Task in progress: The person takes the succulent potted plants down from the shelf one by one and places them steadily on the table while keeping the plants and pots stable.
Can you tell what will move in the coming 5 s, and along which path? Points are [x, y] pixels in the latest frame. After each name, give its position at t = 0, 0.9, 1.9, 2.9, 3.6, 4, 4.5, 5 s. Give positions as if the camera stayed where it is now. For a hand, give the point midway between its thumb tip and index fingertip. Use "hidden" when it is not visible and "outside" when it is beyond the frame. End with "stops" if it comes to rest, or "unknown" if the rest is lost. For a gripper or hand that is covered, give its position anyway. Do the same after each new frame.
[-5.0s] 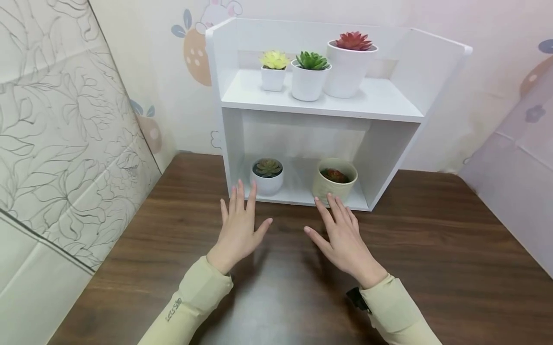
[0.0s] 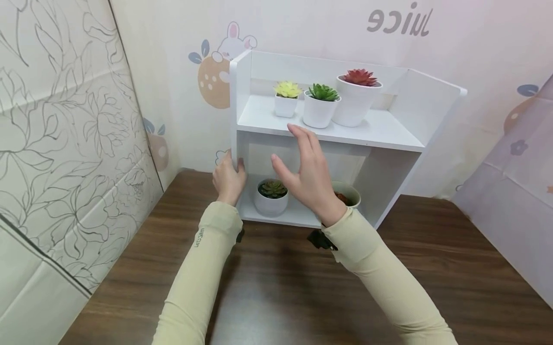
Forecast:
yellow-green succulent in small angular white pot: [286, 101] [286, 101] [286, 101] [284, 98] [282, 98] [282, 99] [284, 106] [279, 119]
right hand: [289, 139] [289, 117] [293, 102] [290, 99] [287, 105] [287, 103] [290, 113] [287, 126]

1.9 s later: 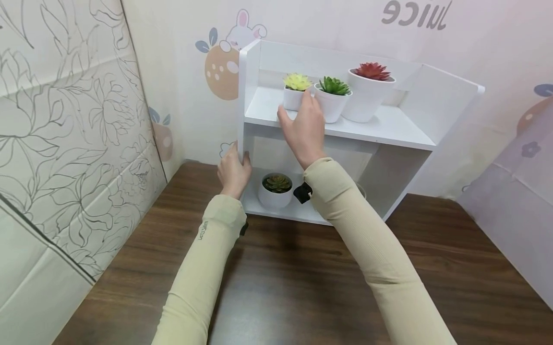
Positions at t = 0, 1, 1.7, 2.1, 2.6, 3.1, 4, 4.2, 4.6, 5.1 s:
yellow-green succulent in small angular white pot: [296, 93] [293, 90] [291, 91] [291, 92] [294, 99] [288, 113] [287, 150] [287, 159] [285, 174] [284, 189]
right hand: [303, 95] [299, 93] [297, 98] [297, 96] [299, 106] [296, 120] [296, 157] [296, 166] [295, 181] [296, 194]

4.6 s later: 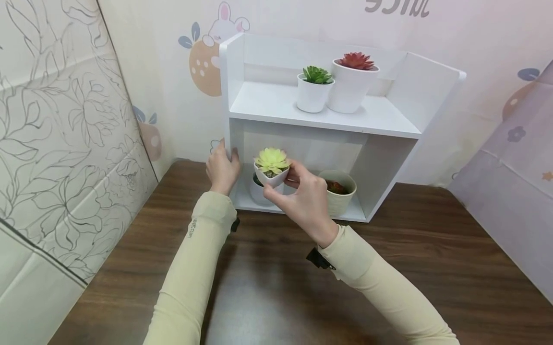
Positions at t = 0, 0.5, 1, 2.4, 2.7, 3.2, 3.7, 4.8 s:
yellow-green succulent in small angular white pot: [271, 169] [272, 183] [271, 192] [260, 226] [260, 228] [261, 231] [262, 232] [266, 233]
right hand: [281, 175] [284, 188] [283, 199] [274, 231] [272, 234] [273, 237] [274, 237] [277, 238]

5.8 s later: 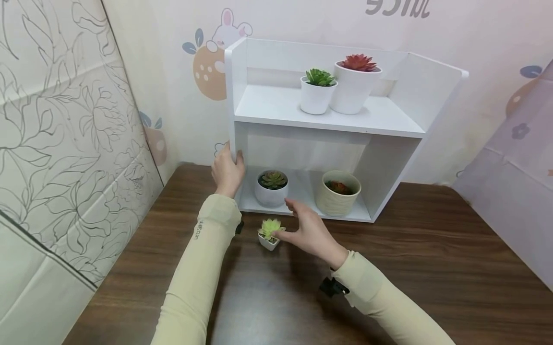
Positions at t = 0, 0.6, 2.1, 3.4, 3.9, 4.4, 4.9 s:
right hand: [287, 216] [304, 177] [336, 107] [323, 94] stops

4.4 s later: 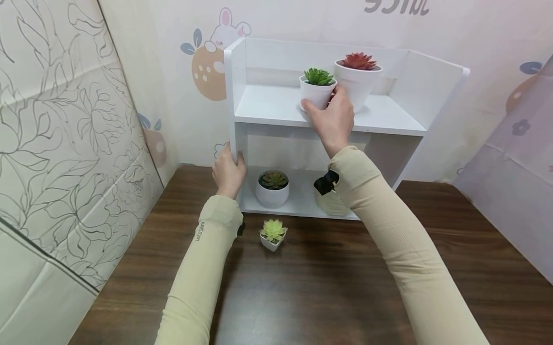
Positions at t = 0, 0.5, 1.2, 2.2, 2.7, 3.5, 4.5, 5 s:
bright green succulent in round white pot: [316, 90] [318, 92] [319, 98] [323, 124] [321, 142] [319, 169] [316, 193] [314, 203]
right hand: [326, 92] [327, 95] [328, 104] [334, 131] [332, 150] [329, 175] [326, 200] [325, 207]

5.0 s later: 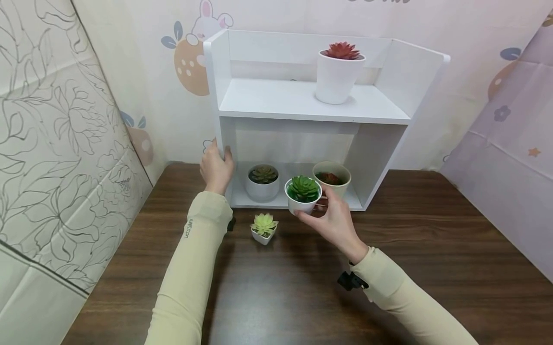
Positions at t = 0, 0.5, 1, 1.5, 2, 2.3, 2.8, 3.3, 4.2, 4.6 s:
bright green succulent in round white pot: [302, 196] [301, 205] [300, 212] [299, 219] [300, 223] [300, 225] stops
right hand: [314, 199] [312, 211] [312, 218] [313, 223] [313, 226] [313, 228] [312, 229] [313, 230] [317, 219] [332, 177]

